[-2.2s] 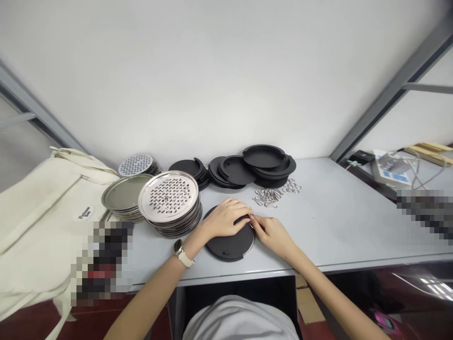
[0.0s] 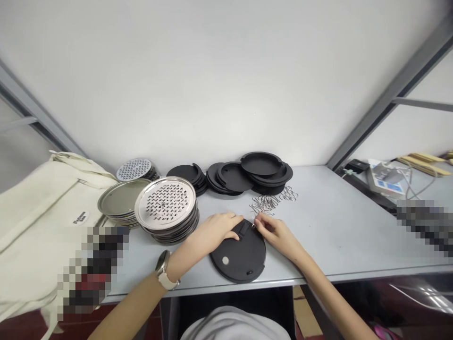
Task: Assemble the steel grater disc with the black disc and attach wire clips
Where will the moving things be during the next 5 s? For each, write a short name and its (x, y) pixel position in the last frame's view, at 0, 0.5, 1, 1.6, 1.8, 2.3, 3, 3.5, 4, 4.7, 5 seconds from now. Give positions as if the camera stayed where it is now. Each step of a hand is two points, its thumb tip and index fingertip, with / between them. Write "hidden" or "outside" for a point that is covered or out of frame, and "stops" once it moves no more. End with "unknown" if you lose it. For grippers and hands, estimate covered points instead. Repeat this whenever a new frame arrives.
small wire clip: (254, 223) (263, 214) (251, 219) (251, 223) (250, 222) (249, 219) (261, 218) (250, 216) stops
left hand: (241, 236)/(248, 220) (251, 242)/(254, 213) (248, 219)/(251, 208) (251, 224)/(251, 220) (250, 224)/(249, 220) (247, 219)/(248, 215) (243, 219)/(244, 212) (251, 241)/(254, 210) (251, 241)/(254, 220) stops
right hand: (257, 221)/(262, 232) (264, 214)/(268, 217) (258, 217)/(254, 217) (253, 227)/(250, 225) (253, 226)/(250, 227) (255, 226)/(249, 220) (262, 213)/(263, 224) (255, 215)/(250, 221) (256, 217)/(252, 220) (254, 219)/(250, 222) (254, 219)/(251, 223)

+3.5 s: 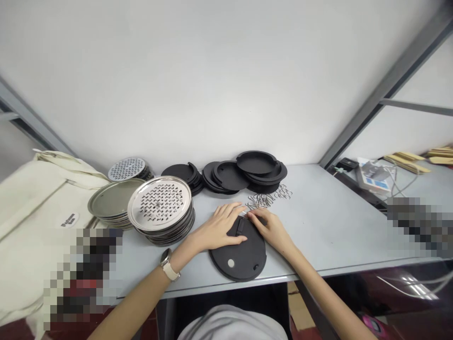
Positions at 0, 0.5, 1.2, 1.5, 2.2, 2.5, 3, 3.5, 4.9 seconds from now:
left hand: (247, 240)/(250, 209) (247, 239)/(250, 219) (247, 239)/(248, 218) (247, 239)/(251, 220) (247, 240)/(251, 220) (247, 239)/(251, 220) (249, 241)/(252, 220) (249, 240)/(253, 219) (248, 241)/(249, 214)

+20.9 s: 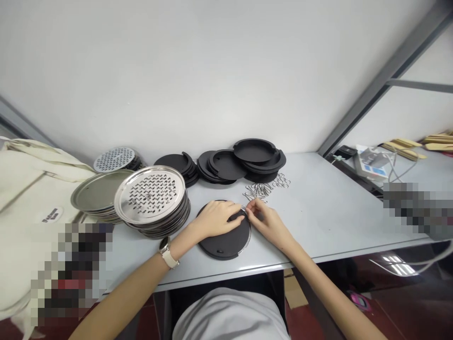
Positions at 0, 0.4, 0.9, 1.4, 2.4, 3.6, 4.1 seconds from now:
left hand: (242, 218)/(236, 217) (242, 216)/(236, 209) (242, 218)/(233, 217) (242, 218)/(233, 217) (231, 193)/(232, 203) (229, 201)/(229, 194) (216, 194)/(220, 194)

